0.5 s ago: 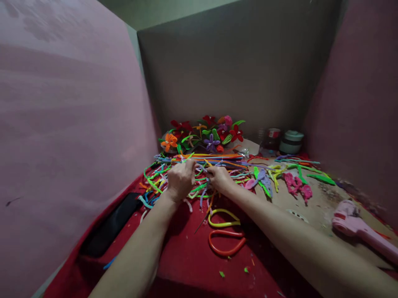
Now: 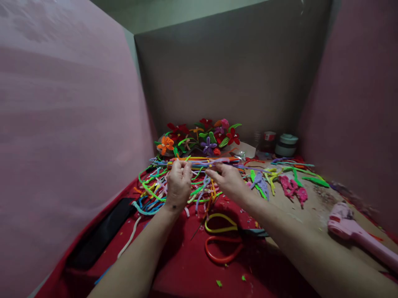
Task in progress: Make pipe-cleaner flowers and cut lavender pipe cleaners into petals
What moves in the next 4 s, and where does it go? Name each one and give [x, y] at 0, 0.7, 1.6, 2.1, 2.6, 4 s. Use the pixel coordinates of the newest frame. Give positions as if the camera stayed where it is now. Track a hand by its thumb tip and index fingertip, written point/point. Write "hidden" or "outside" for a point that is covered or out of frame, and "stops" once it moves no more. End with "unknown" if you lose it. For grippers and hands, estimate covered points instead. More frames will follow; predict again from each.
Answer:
scissors with red and yellow handles: [233, 235] [233, 235] [233, 235] [233, 235] [233, 235] [221, 192]
lavender pipe cleaner: [204, 180] [241, 185] [269, 238] [264, 242] [262, 243] [263, 213]
right hand: [209, 171]/[207, 164] [259, 163]/[256, 162] [250, 197]/[249, 194] [239, 203]/[238, 205] [240, 204]/[237, 207] [261, 181]/[259, 178]

